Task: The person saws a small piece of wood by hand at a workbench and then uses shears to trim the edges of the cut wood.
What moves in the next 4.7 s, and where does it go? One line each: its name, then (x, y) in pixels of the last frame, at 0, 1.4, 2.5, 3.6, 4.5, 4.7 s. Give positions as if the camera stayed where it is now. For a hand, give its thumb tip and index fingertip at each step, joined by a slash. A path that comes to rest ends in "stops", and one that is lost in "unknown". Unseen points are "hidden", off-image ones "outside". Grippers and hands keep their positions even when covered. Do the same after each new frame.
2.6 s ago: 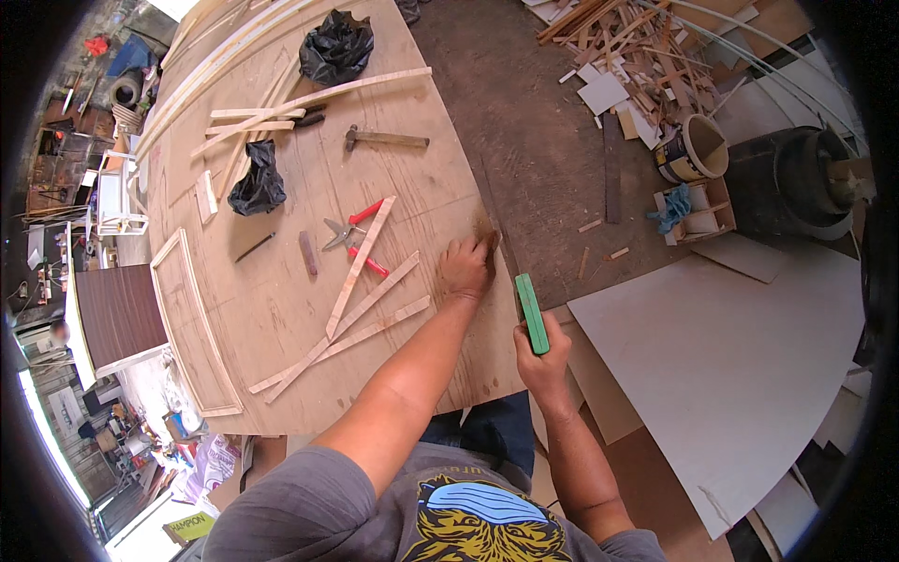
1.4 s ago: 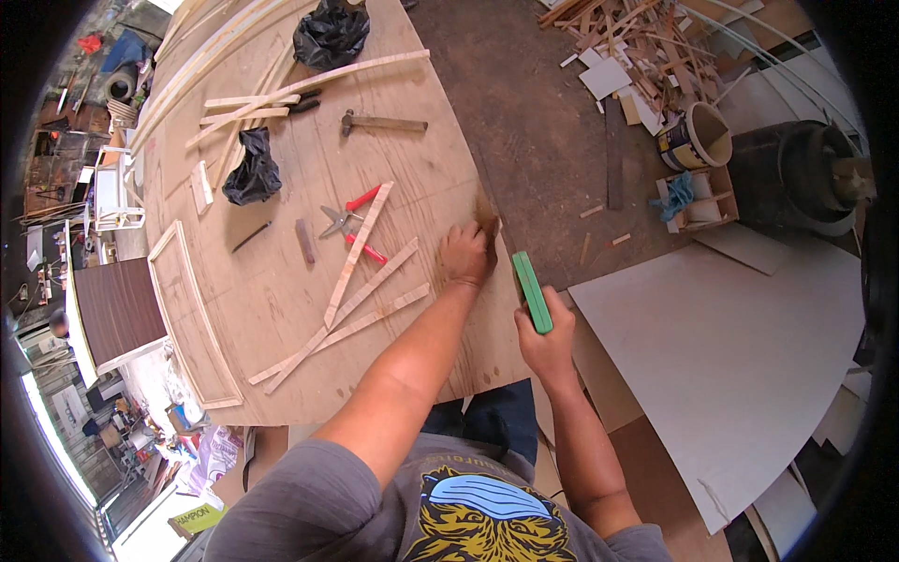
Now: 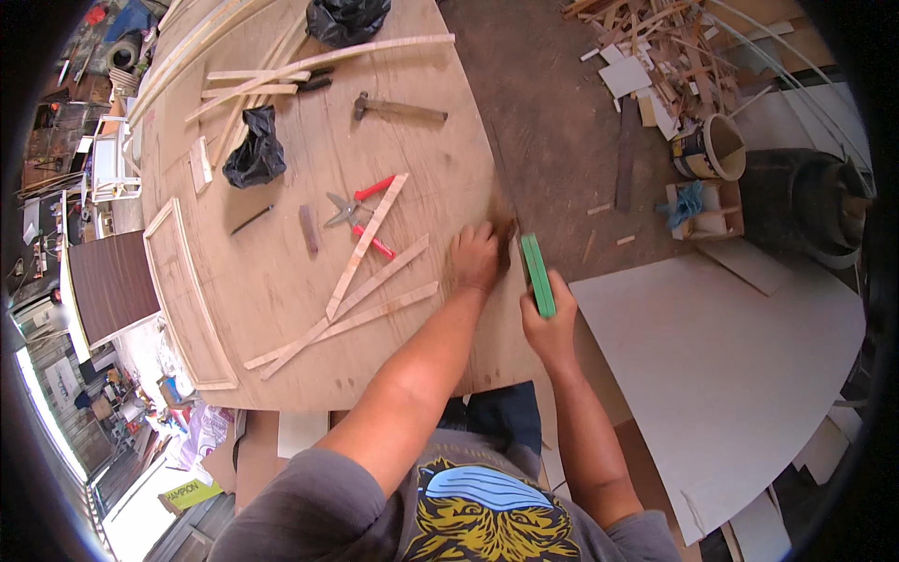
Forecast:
green-handled hand saw: (525, 246) (530, 254) (545, 280) (270, 274) (287, 167) (287, 167)
red-handled shears: (355, 212) (355, 212) (355, 212) (355, 212) (398, 189) (384, 193)
short wooden strip: (501, 232) (500, 231) (473, 240) (301, 339) (287, 322) (286, 336)
short wooden strip: (365, 244) (365, 244) (365, 244) (365, 244) (371, 274) (370, 283)
left hand: (497, 246)/(497, 234) (492, 244)/(492, 239) (481, 232)/(479, 226) (300, 335)/(310, 342) (286, 324)/(287, 315) (289, 334)/(289, 327)
right hand: (529, 295)/(537, 293) (532, 301)/(540, 299) (545, 318)/(551, 319) (349, 293)/(335, 281) (407, 210)/(426, 176) (397, 208)/(414, 180)

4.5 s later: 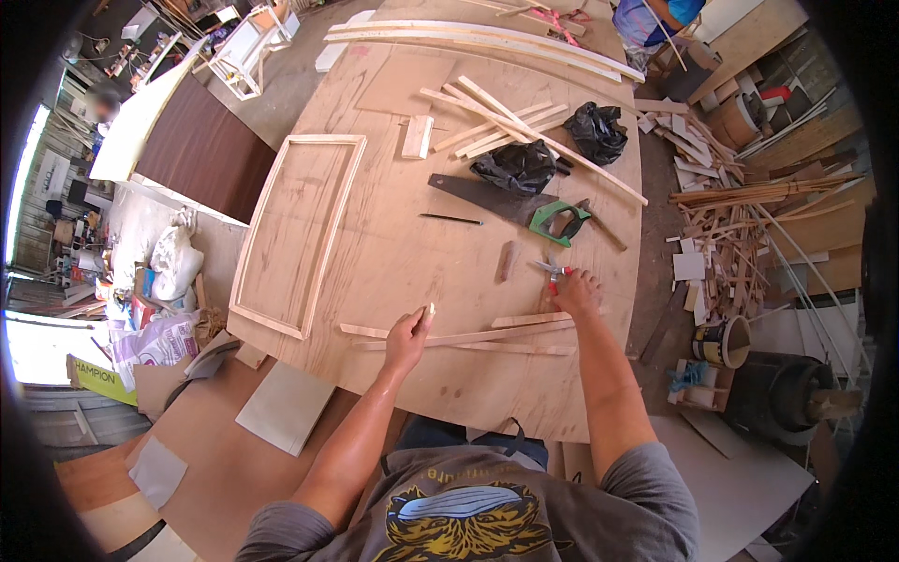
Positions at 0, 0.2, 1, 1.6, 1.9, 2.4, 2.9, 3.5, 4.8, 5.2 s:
red-handled shears: (559, 273) (553, 270) (650, 337) (687, 416) (688, 414) (698, 396) (707, 398) (710, 393) (703, 382) (692, 371)
short wooden strip: (426, 316) (425, 326) (589, 343) (681, 402) (680, 402) (690, 392) (701, 393) (699, 389) (690, 362) (669, 347)
short wooden strip: (541, 319) (562, 328) stops
left hand: (430, 317)/(424, 310) (435, 327)/(430, 321) (588, 328)/(593, 315) (678, 369)/(673, 378) (684, 363)/(672, 377) (700, 349)/(690, 366) (713, 351)/(696, 368) (710, 342)/(696, 362) (697, 334)/(680, 360) (671, 331)/(660, 341)
right hand: (552, 290)/(577, 275) (550, 284)/(570, 273) (628, 344)/(631, 320) (654, 424)/(689, 399) (654, 420)/(690, 399) (669, 403)/(694, 393) (681, 402)/(701, 392) (682, 397)/(702, 387) (677, 391)/(711, 377) (667, 380)/(696, 372)

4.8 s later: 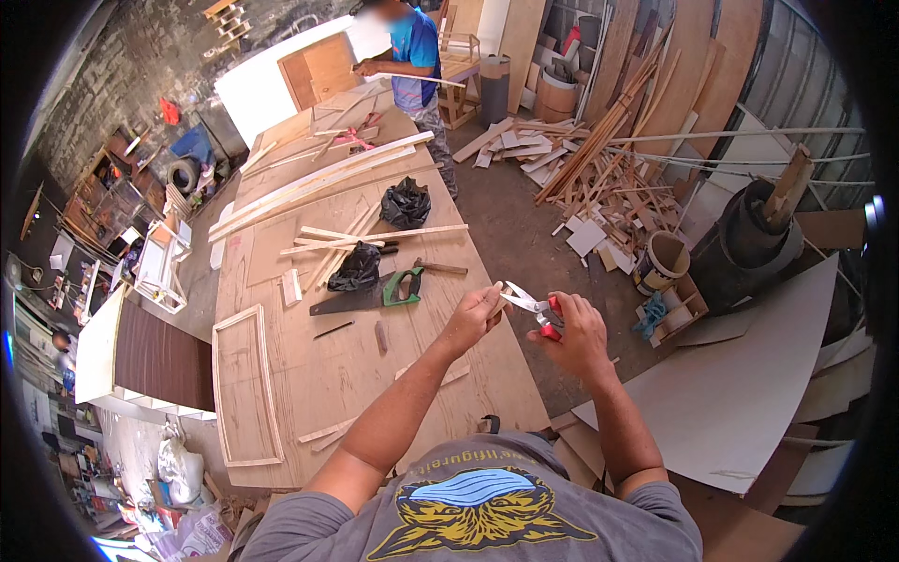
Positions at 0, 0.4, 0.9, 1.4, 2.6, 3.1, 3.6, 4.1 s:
red-handled shears: (541, 311) (532, 311) (502, 327) (504, 340) (489, 301) (455, 290) (460, 328) (453, 338)
short wooden strip: (492, 306) (477, 310) (446, 338) (427, 381) (419, 433) stops
long wooden strip: (374, 414) (374, 414) (374, 414) (374, 414) (420, 360) (416, 355) (393, 372) (400, 365)
left hand: (498, 284)/(509, 311) (478, 299)/(490, 312) (455, 320)/(460, 333) (439, 366)/(439, 368) (420, 377)/(421, 366) (424, 357)/(419, 343) (400, 327)/(410, 330) (406, 323)/(417, 330)
right hand: (533, 334)/(555, 301) (523, 333)/(546, 308) (498, 342)/(515, 323) (502, 353)/(514, 340) (470, 320)/(476, 313) (437, 320)/(437, 303) (450, 357)/(465, 320) (447, 366)/(464, 330)

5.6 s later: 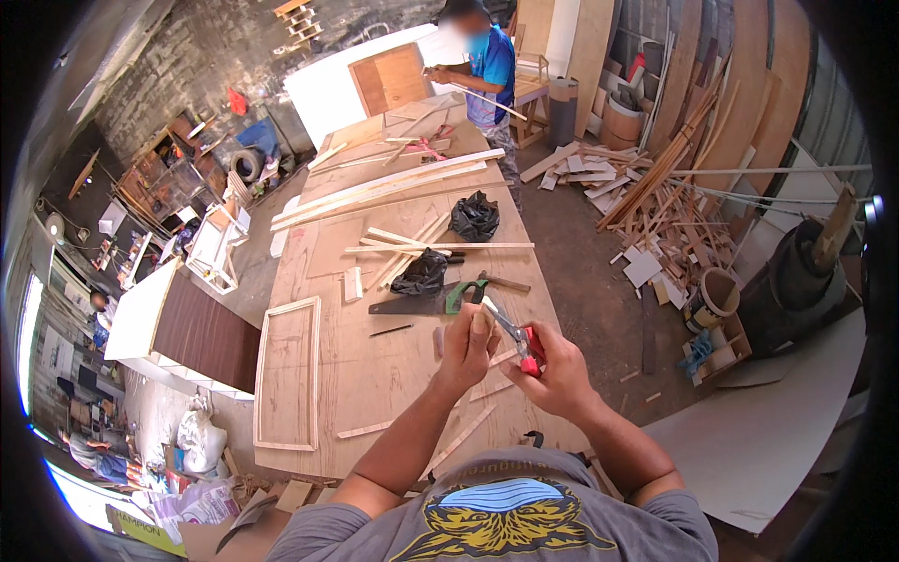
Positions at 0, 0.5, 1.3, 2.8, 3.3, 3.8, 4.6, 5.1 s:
red-handled shears: (520, 340) (549, 322) (626, 303) (539, 302) (541, 306) (547, 309) (538, 315) (536, 313)
long wooden strip: (475, 351) (438, 323) (476, 339) (478, 361) (486, 361) (500, 353) (496, 360) (493, 358)
left hand: (481, 317)/(489, 326) (359, 281)/(386, 279) (329, 352)/(339, 357) (498, 297)/(512, 312) (507, 298)/(512, 317) (519, 296)/(519, 317) (500, 296)/(509, 320) (495, 294)/(506, 318)
right hand: (507, 367)/(527, 337) (535, 337)/(551, 326) (589, 306)/(602, 288) (542, 321)/(554, 298) (543, 325)/(555, 309) (541, 325)/(559, 315) (529, 339)/(547, 325) (524, 337)/(542, 329)

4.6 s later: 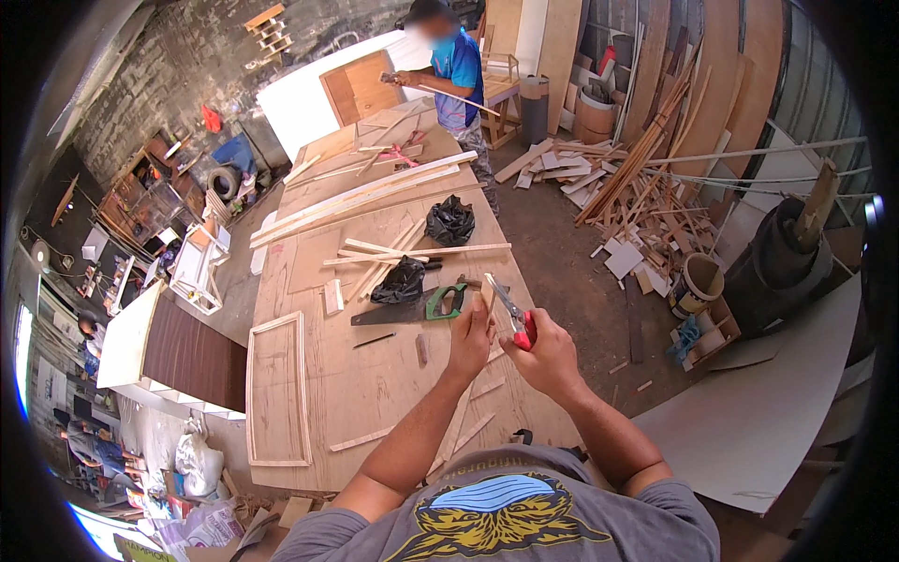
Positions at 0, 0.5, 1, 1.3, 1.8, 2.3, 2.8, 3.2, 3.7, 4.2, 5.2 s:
red-handled shears: (515, 316) (514, 315) (511, 317) (510, 319) (517, 312) (512, 314) (519, 312) (519, 354) (523, 351) (527, 312) (496, 325)
long wooden strip: (472, 365) (469, 364) (474, 362) (472, 362) (459, 364) (449, 350) (433, 340) (411, 428) (436, 430) stops
long wooden strip: (406, 424) (406, 424) (406, 424) (406, 424) (406, 424) (406, 424) (406, 424) (406, 424) (422, 407) (413, 319) (448, 348)
left hand: (477, 300)/(487, 323) (470, 299)/(484, 321) (471, 297)/(484, 321) (470, 297)/(484, 319) (465, 286)/(469, 330) (460, 297)/(474, 330) (473, 302)/(470, 325) (478, 390)/(468, 404) (477, 408)/(470, 398) (458, 327)/(455, 328) (459, 315)/(471, 328)
right hand: (508, 341)/(526, 326) (503, 339)/(522, 330) (497, 345)/(518, 330) (500, 342)/(517, 333) (509, 334)/(533, 307) (500, 334)/(525, 309) (506, 326)/(526, 321) (513, 369)/(531, 363) (517, 367)/(537, 362) (513, 332)/(531, 312) (479, 351)/(508, 327)

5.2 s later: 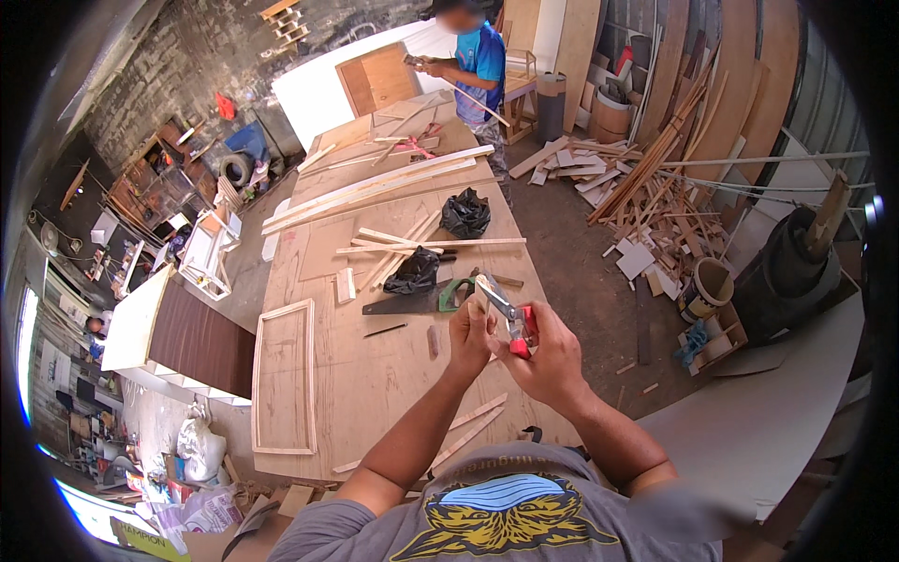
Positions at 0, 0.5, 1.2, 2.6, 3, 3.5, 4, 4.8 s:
red-handled shears: (513, 318) (510, 316) (525, 305) (539, 297) (537, 296) (538, 300) (549, 293) (600, 282)
long wooden strip: (475, 334) (474, 332) (487, 323) (485, 323) (484, 320) (490, 324) (434, 296) (475, 313)
left hand: (475, 306)/(486, 320) (476, 304)/(489, 316) (485, 294)/(495, 317) (496, 288)/(502, 308) (492, 286)/(500, 307) (494, 289)/(503, 310) (377, 277)/(414, 284) (349, 357)/(370, 348)
right hand: (495, 343)/(525, 320) (492, 339)/(522, 324) (509, 330)/(536, 313) (532, 312)/(562, 285) (528, 310)/(557, 289) (517, 328)/(539, 300) (529, 316)/(549, 306) (574, 280)/(581, 276)

